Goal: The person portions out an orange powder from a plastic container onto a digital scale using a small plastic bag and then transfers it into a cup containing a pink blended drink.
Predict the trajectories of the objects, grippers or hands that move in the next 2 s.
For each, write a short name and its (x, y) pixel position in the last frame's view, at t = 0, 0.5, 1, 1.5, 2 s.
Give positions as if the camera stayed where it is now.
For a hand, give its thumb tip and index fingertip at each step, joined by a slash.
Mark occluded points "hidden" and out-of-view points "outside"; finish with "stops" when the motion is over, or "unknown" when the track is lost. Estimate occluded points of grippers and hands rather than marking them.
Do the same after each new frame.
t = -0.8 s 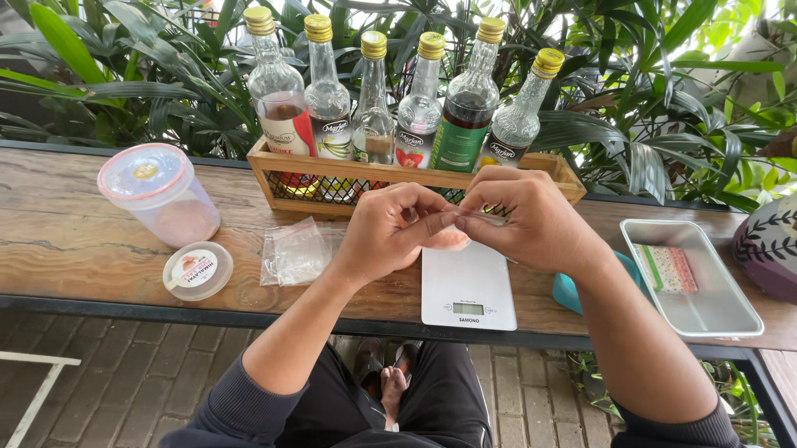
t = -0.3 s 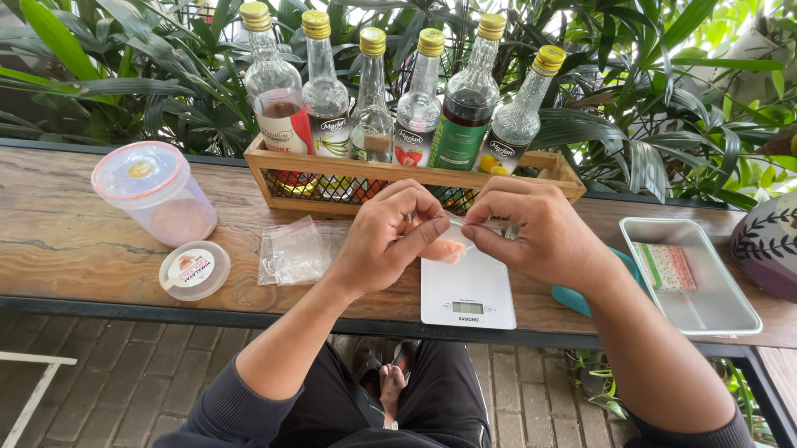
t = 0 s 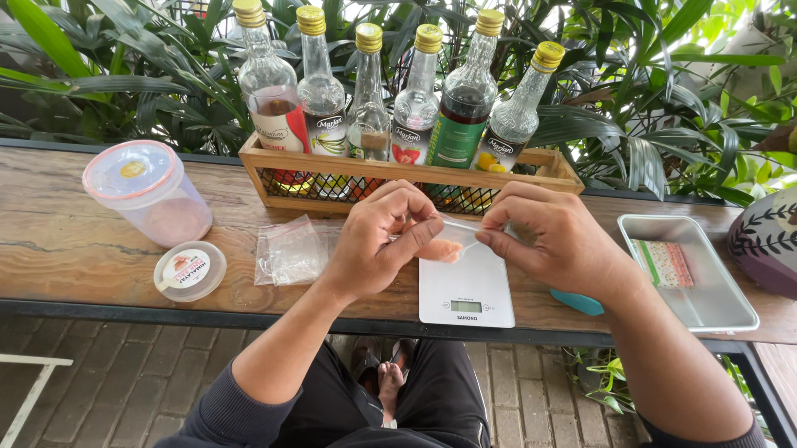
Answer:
small clear plastic bag of orange powder: (445, 244) (445, 249) (508, 285) (624, 257) (599, 262)
left hand: (442, 220)/(430, 228) (440, 227)/(434, 234) (469, 288)/(469, 252) (396, 280)/(395, 272) (386, 276)/(385, 272)
right hand: (481, 233)/(488, 237) (521, 230)/(530, 230) (525, 272)/(525, 275) (649, 248)/(658, 252) (613, 259)/(613, 261)

